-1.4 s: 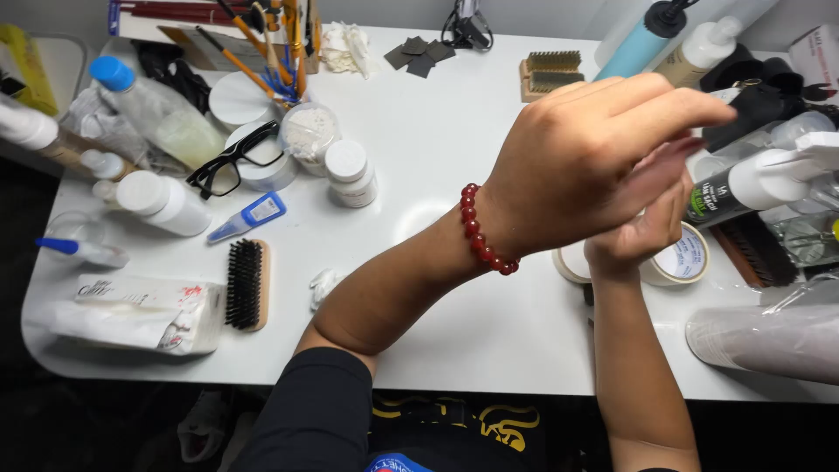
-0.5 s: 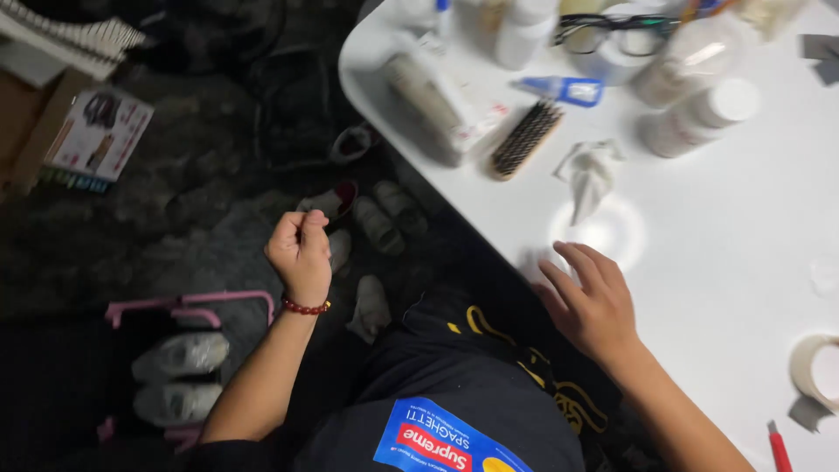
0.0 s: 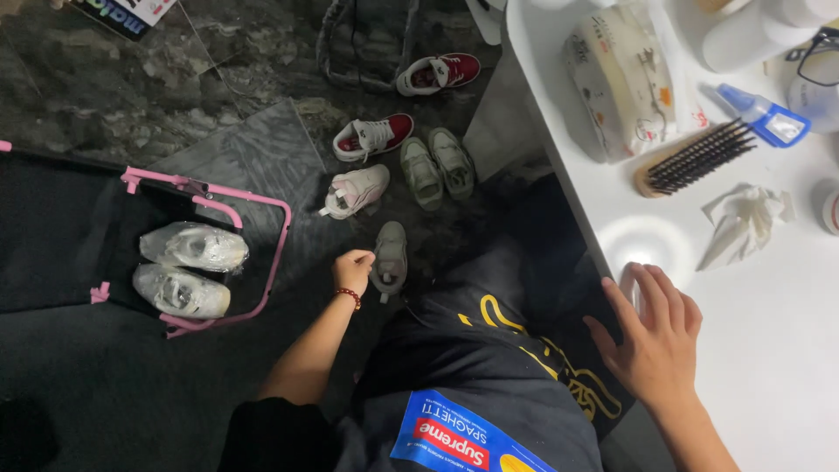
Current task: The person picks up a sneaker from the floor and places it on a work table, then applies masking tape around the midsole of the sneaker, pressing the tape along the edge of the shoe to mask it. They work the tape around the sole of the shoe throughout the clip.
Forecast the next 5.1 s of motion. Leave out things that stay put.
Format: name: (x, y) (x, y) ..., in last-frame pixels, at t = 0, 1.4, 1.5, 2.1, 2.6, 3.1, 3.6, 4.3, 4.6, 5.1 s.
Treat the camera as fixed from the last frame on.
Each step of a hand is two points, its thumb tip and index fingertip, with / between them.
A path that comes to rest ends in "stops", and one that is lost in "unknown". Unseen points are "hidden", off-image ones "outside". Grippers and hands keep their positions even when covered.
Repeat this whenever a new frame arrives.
white and green sneaker with AEO lettering: (452, 163) (366, 214) (366, 216) (381, 251) outside outside outside outside outside outside
white and green sneaker with SOA lettering: (421, 172) (327, 223) (329, 224) (326, 264) outside outside outside outside outside outside
left hand: (372, 254)/(370, 252) (365, 255)/(358, 250) (367, 259)/(359, 252) (362, 299)/(362, 274) outside outside outside outside outside outside

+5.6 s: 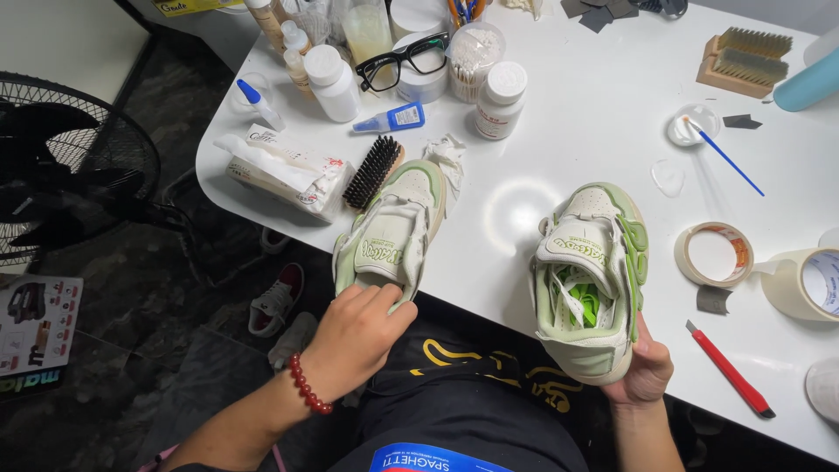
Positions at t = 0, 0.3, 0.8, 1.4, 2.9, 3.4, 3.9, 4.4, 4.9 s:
white and green sneaker with AEO lettering: (591, 281) (588, 279) (597, 276) (593, 277) (557, 283) (550, 290) (553, 300) (532, 340) (497, 330)
white and green sneaker with SOA lettering: (391, 239) (389, 235) (424, 250) (421, 246) (430, 229) stops
left hand: (389, 323)/(402, 317) (402, 325)/(411, 319) (451, 332)/(443, 308) (448, 330)/(442, 315) (577, 295)/(585, 265) (563, 316)/(575, 282) (573, 360)/(586, 319) (532, 307)/(512, 224) (482, 260)/(534, 249)
right hand: (640, 342)/(606, 280) (638, 341)/(601, 282) (645, 335)/(607, 286) (645, 339)/(607, 281) (521, 381)/(577, 308) (512, 387)/(571, 313) (536, 366)/(566, 300) (574, 389)/(561, 314) (544, 369)/(529, 317)

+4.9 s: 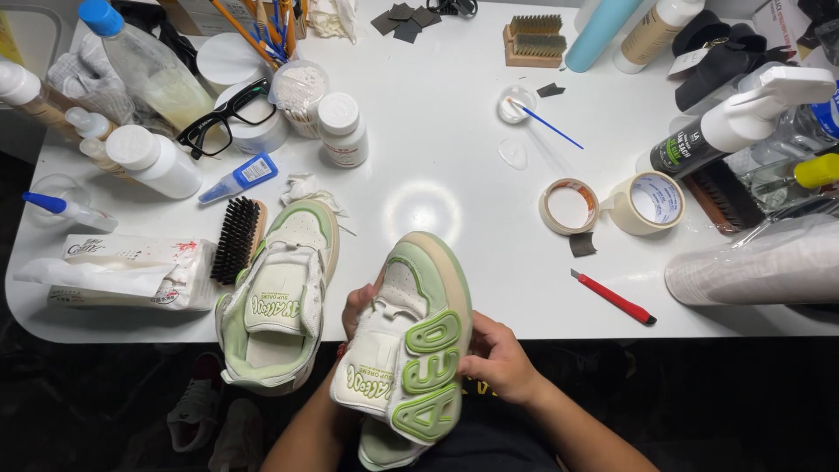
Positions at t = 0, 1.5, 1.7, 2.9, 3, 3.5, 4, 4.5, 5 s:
white and green sneaker with AEO lettering: (409, 347) (424, 356) (435, 351) (450, 338) (457, 337) (455, 338) (458, 336) (469, 335) (465, 320)
narrow masking tape roll with orange core: (569, 206) (569, 206) (569, 206) (560, 216) (552, 218) (507, 316) (522, 321) (537, 323) (518, 344)
left hand: (365, 289)/(416, 254) (389, 294)/(395, 252) (402, 296)/(395, 249) (406, 290)/(416, 240) (410, 295)/(415, 241) (427, 316)/(421, 249) (429, 311)/(420, 241) (457, 315)/(426, 242) (499, 387)/(483, 334)
right hand: (462, 365)/(441, 317) (477, 367)/(472, 300) (478, 358)/(476, 286) (548, 243)/(552, 234) (544, 250)/(549, 241) (520, 352)/(520, 342) (537, 349)/(534, 345) (550, 352)/(544, 345) (497, 396)/(511, 370)

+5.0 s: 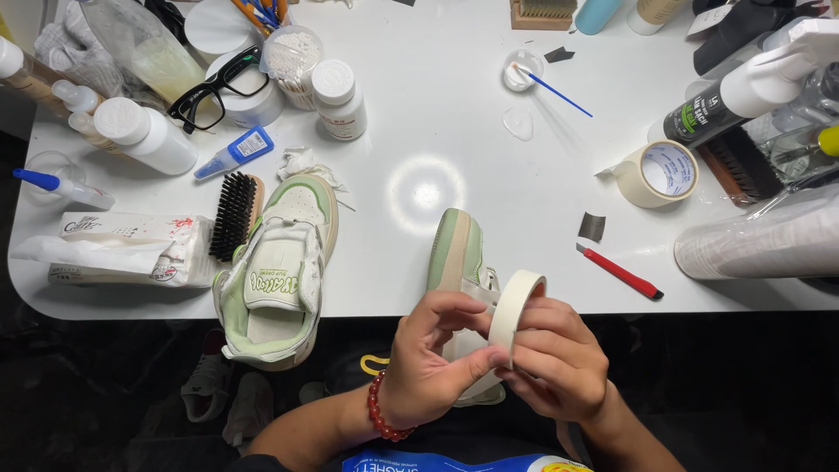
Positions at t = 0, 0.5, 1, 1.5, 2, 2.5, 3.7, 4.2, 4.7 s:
narrow masking tape roll with orange core: (516, 319) (513, 353) (481, 349) (437, 377) (429, 384) (424, 375) (414, 367) (412, 365) (425, 372)
left hand: (499, 361)/(482, 309) (486, 413)/(478, 359) (468, 392)/(474, 361) (445, 393)/(447, 369) (441, 385)/(446, 366) (441, 377)/(445, 360) (441, 371)/(443, 356) (418, 343)/(429, 341) (421, 343)/(436, 346)
right hand: (497, 371)/(511, 345) (518, 319)/(525, 294) (511, 351)/(517, 321) (491, 390)/(471, 366) (484, 408)/(478, 388) (480, 398)/(478, 377) (476, 377)/(467, 355) (479, 382)/(492, 359) (475, 381)/(471, 366)

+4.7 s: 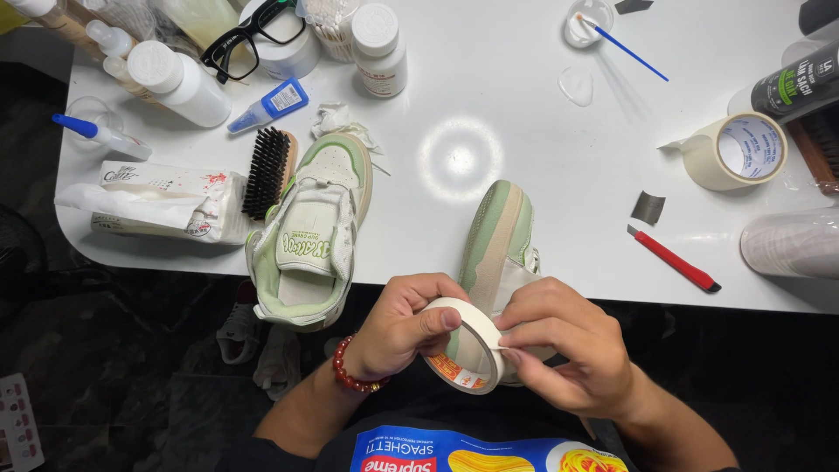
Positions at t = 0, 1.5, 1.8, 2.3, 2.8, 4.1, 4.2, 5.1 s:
white and green sneaker with AEO lettering: (501, 273) (501, 273) (501, 273) (517, 287) (493, 327) (486, 312) (486, 312) (478, 311)
narrow masking tape roll with orange core: (461, 345) (523, 400) (563, 372) (516, 412) hidden hidden hidden hidden
left hand: (452, 312)/(466, 317) (513, 367)/(514, 356) (498, 309)/(502, 264) (493, 275)/(501, 198) (486, 379)/(463, 310) (490, 445)/(478, 392) (491, 445)/(480, 395) (501, 413)/(485, 403)
right hand: (506, 356)/(504, 341) (676, 360)/(689, 342) outside/(632, 464) (545, 441)/(554, 429) (526, 366)/(529, 348) (516, 369)/(520, 367) (513, 371)/(520, 366) (497, 383)/(515, 359)

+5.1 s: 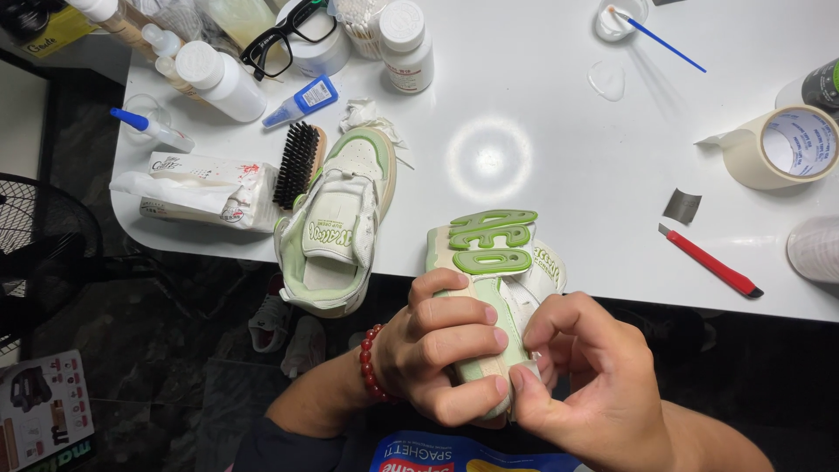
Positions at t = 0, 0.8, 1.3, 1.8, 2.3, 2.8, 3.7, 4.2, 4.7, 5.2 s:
white and green sneaker with AEO lettering: (496, 302) (492, 293) (491, 275) (479, 235) (492, 200) (532, 133) (530, 129) (526, 120) (516, 113) (516, 114)
narrow masking tape roll with orange core: hidden hidden hidden hidden hidden hidden (585, 214) (551, 191) (542, 187) (547, 199)
left hand: (514, 403)/(498, 389) (517, 405)/(487, 344) (519, 357)/(507, 305) (494, 284)/(487, 212) (503, 235)/(491, 140) (533, 159)/(534, 65) (535, 153)/(536, 70) (539, 142)/(531, 65) (529, 132)/(518, 60) (533, 131)/(518, 57)
right hand: (512, 375)/(531, 352) (516, 351)/(520, 295) (516, 332)/(527, 256) (501, 292)/(513, 206) (522, 222)/(534, 147) (561, 147)/(572, 77) (570, 149)/(577, 80) (557, 150)/(576, 76) (551, 143)/(560, 90) (558, 144)/(548, 98)

